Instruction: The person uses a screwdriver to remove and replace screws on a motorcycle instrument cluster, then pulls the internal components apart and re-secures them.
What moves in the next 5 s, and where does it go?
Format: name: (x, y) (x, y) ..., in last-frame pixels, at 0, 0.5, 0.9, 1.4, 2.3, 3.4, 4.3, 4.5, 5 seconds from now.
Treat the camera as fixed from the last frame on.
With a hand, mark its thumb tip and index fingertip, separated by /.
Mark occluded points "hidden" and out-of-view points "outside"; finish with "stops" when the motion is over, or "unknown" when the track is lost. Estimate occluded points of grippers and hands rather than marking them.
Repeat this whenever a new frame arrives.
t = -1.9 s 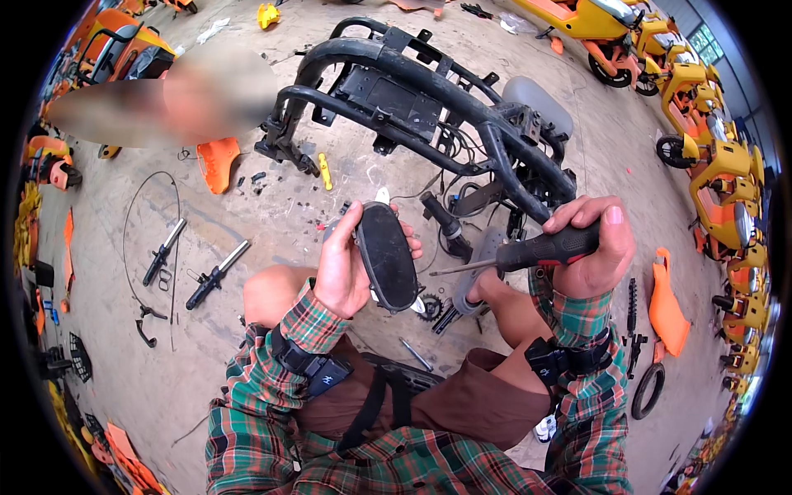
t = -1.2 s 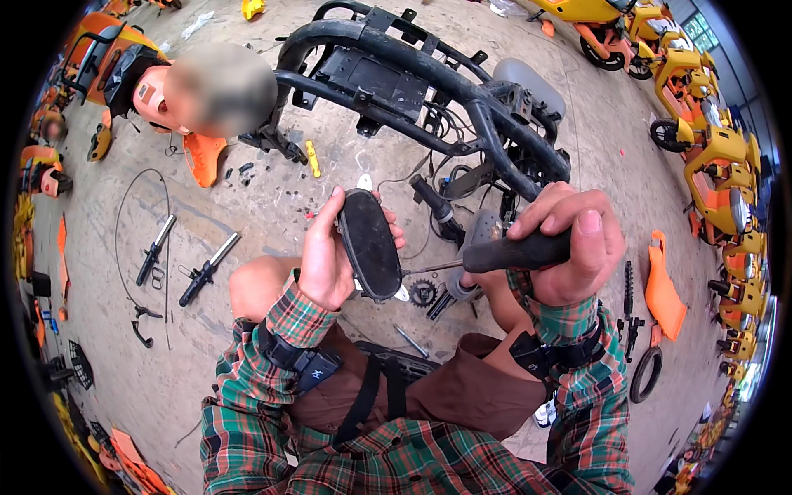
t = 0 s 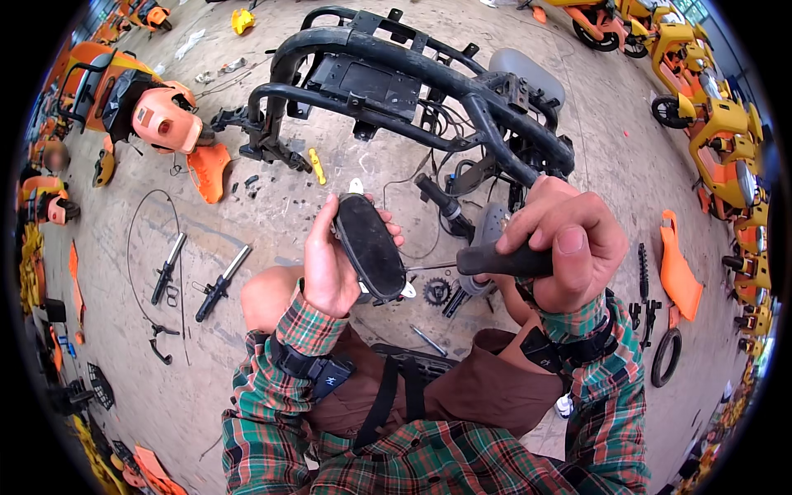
black and red screwdriver: (486, 260) (486, 246) (474, 228) (484, 231) (485, 231) (485, 236) (487, 228) (486, 221) (503, 228)
dark oval instrument cluster cover: (369, 246) (367, 243) (355, 243) (352, 243) (355, 244) hidden (355, 244) stops
white instrument cluster housing: (372, 246) (369, 243) (358, 243) (355, 244) (358, 245) hidden (358, 245) stops
left hand: (330, 196)/(372, 197) (325, 195)/(366, 199) (313, 197)/(355, 198) stops
right hand: (555, 227)/(538, 238) (483, 231)/(495, 200) (468, 233)/(471, 170) (482, 243)/(477, 173) (472, 245)/(465, 179) (470, 258)/(476, 174) (484, 242)/(487, 154) (489, 244)/(487, 150) (494, 228)/(517, 142)

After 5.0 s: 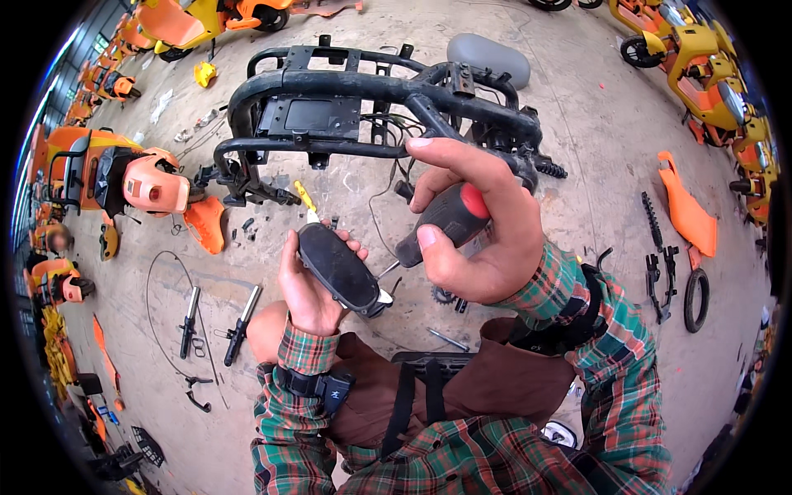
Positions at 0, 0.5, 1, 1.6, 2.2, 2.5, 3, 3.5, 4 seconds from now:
black and red screwdriver: (436, 228) (461, 213) (424, 262) (427, 277) (440, 267) (420, 294) (433, 282) (447, 267) (465, 249)
dark oval instrument cluster cover: (338, 266) (344, 265) (354, 263) (353, 266) (361, 260) (337, 256) (323, 259) (340, 248) (372, 250)
white instrument cluster housing: (342, 266) (347, 265) (356, 263) (355, 265) (349, 273) (331, 275) (316, 271) (330, 257) (354, 251)
left hand: (289, 231)/(326, 224) (296, 229)/(334, 221) (301, 223)/(344, 211) (302, 226)/(347, 214) (314, 217)/(355, 212) (291, 216)/(329, 213) (286, 222)/(316, 217) (304, 215)/(330, 210) (322, 219)/(358, 202)
right hand: (432, 228)/(423, 139) (472, 203)/(485, 129) (410, 268)/(388, 259) (404, 290)/(397, 279) (417, 278)/(416, 267) (410, 306)/(411, 297) (424, 318)/(429, 314) (416, 301)/(420, 299) (426, 212)/(425, 203)

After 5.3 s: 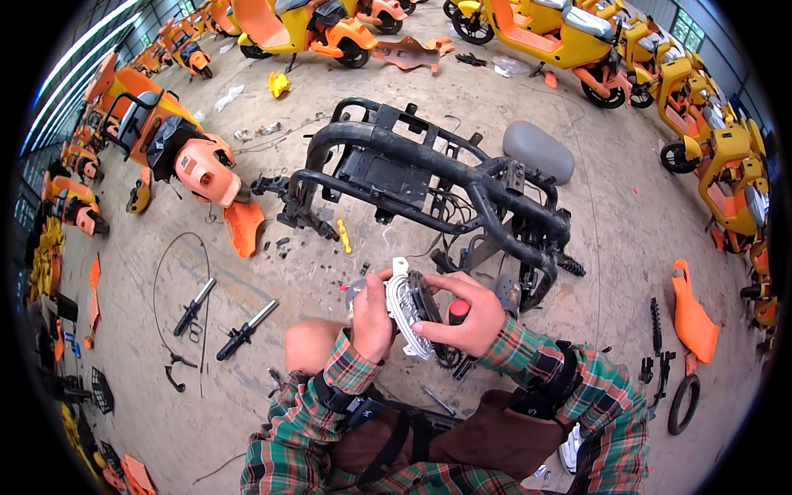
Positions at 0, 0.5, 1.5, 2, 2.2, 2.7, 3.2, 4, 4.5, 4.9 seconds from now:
black and red screwdriver: (458, 314) (492, 316) (486, 331) (483, 328) (484, 329) (491, 340) hidden hidden hidden hidden
dark oval instrument cluster cover: (424, 304) (457, 296) (455, 295) (448, 290) (441, 282) (422, 260) (486, 189) (459, 192) (449, 191) (450, 191)
white instrument cluster housing: (405, 311) (403, 314) (406, 321) (405, 336) (403, 329) (398, 318) (404, 322) stops
left hand: (364, 274)/(406, 272) (353, 265)/(405, 274) (365, 263)/(416, 280) (383, 271)/(432, 295) (379, 269)/(427, 289) (363, 263)/(411, 271) (370, 266)/(409, 281) stops
right hand: (420, 331)/(428, 279) (467, 297)/(444, 269) (470, 285)/(443, 269) (462, 276)/(444, 272) (453, 278)/(446, 269) (449, 288)/(452, 290) (512, 208)/(510, 207) (496, 197)/(493, 198) (483, 205)/(487, 200) (482, 207)/(489, 201)

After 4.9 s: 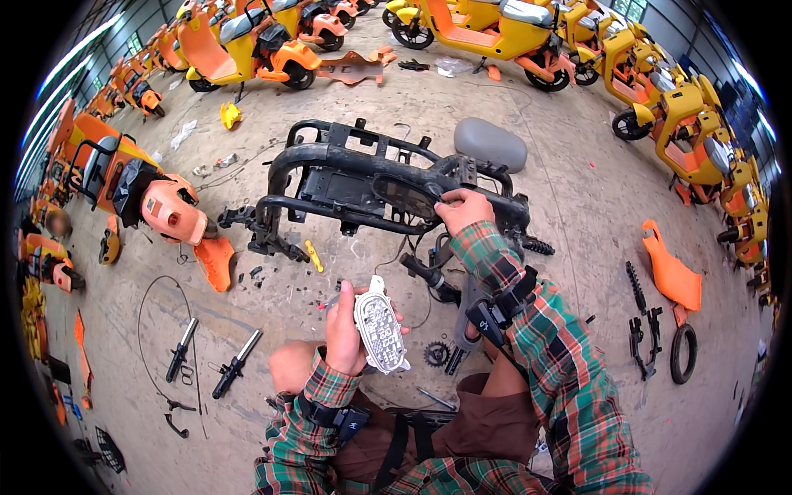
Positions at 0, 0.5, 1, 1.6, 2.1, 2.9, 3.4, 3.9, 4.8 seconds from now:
black and red screwdriver: hidden hidden hidden (449, 301) (426, 308) (407, 314) (412, 298) (420, 302) (440, 301)
white instrument cluster housing: (379, 329) (376, 330) (372, 324) (393, 331) (395, 333) (393, 335) (382, 329) (367, 323) (372, 322)
left hand: (340, 282)/(380, 292) (337, 283)/(375, 293) (331, 278)/(379, 288) (359, 277)/(405, 290) (366, 279)/(409, 293) (367, 280)/(405, 296) (352, 280)/(388, 292) (333, 281)/(366, 288) (337, 281)/(370, 287)
right hand: (438, 206)/(445, 199) (438, 211)/(446, 203) (450, 197)/(459, 190) (586, 262)/(529, 277) (559, 271)/(498, 298) (544, 295)/(478, 301) (444, 272)/(439, 252) (443, 301)/(445, 245) (460, 309)/(463, 248)

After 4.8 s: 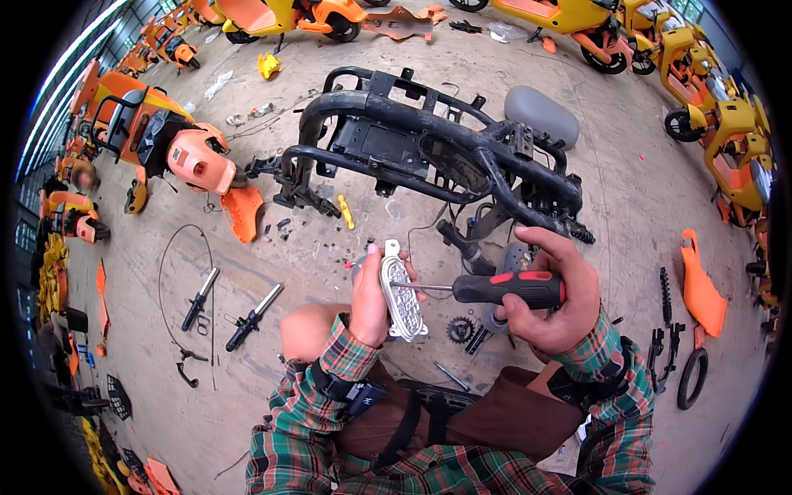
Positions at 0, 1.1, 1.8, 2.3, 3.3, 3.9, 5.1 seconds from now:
black and red screwdriver: (485, 288) (470, 284) (484, 282) (481, 275) (482, 277) (497, 273) (482, 270)
left hand: (368, 245)/(404, 255) (356, 246)/(396, 254) (373, 244)/(409, 254) (374, 240)/(412, 251) (361, 252)/(397, 244) (369, 245)/(395, 238) (365, 253)/(386, 229)
right hand: (506, 301)/(520, 230) (498, 289)/(523, 213) (512, 286)/(530, 213) (518, 274)/(543, 194) (507, 296)/(529, 218) (512, 291)/(537, 218) (514, 284)/(538, 230)

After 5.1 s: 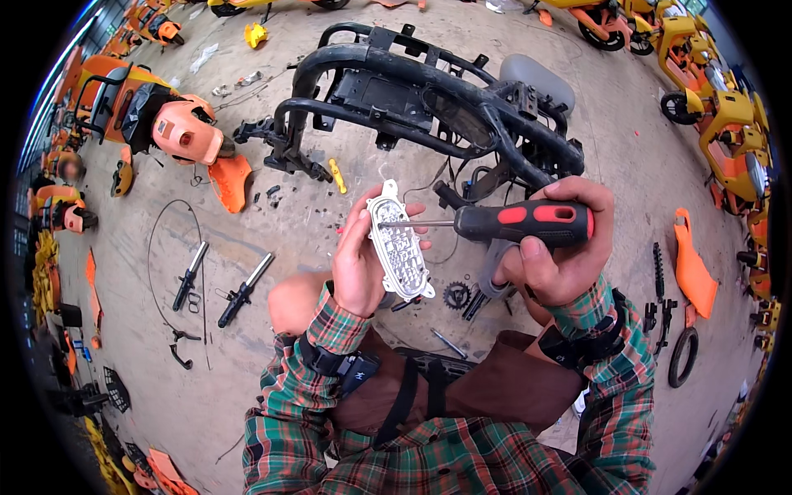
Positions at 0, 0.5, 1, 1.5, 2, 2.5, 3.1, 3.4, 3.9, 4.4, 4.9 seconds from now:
black and red screwdriver: (493, 223) (546, 216) (538, 219) (498, 219) (496, 212) (519, 220) (489, 223) (481, 219) (497, 216) (496, 219) (483, 219)
white instrument cluster housing: (398, 245) (418, 249) (419, 248) (400, 241) (389, 240) (403, 234) (385, 235) (378, 238) (391, 236) (390, 238) hidden
left hand: (363, 209)/(384, 185) (400, 218)/(410, 189) (405, 216)/(413, 190) (395, 224)/(386, 189) (379, 220)/(371, 188) (396, 217)/(384, 181) (374, 219)/(365, 183) (368, 221)/(358, 187) (382, 218)/(373, 185) (381, 220)/(374, 186) unknown
right hand: (527, 237)/(551, 181) (558, 227)/(587, 185) (553, 233)/(585, 188) (514, 242)/(539, 192) (516, 231)/(531, 198) (540, 235)/(550, 196) (517, 235)/(536, 178) (513, 216)/(527, 162) (521, 228)/(537, 164) (528, 225)/(552, 153) (509, 231)/(543, 147)

